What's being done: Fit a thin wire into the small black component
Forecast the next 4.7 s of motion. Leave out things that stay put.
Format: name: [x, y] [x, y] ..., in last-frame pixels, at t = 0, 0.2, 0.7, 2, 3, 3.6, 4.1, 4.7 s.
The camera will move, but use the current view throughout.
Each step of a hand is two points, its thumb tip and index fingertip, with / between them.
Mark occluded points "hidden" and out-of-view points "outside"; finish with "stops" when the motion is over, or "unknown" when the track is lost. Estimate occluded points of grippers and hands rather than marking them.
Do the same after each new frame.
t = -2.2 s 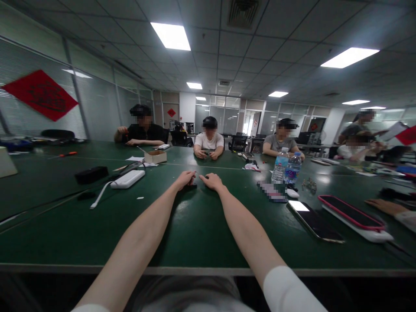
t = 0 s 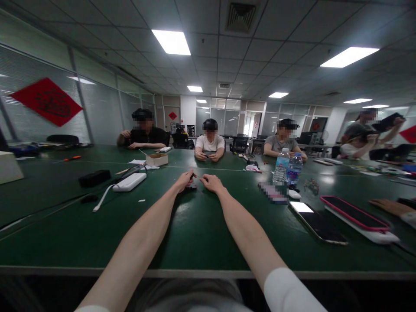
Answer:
left hand: [194, 171]/[196, 176] [194, 172]/[196, 177] [193, 172]/[196, 177] [191, 172]/[194, 175] [199, 181]/[199, 176] stops

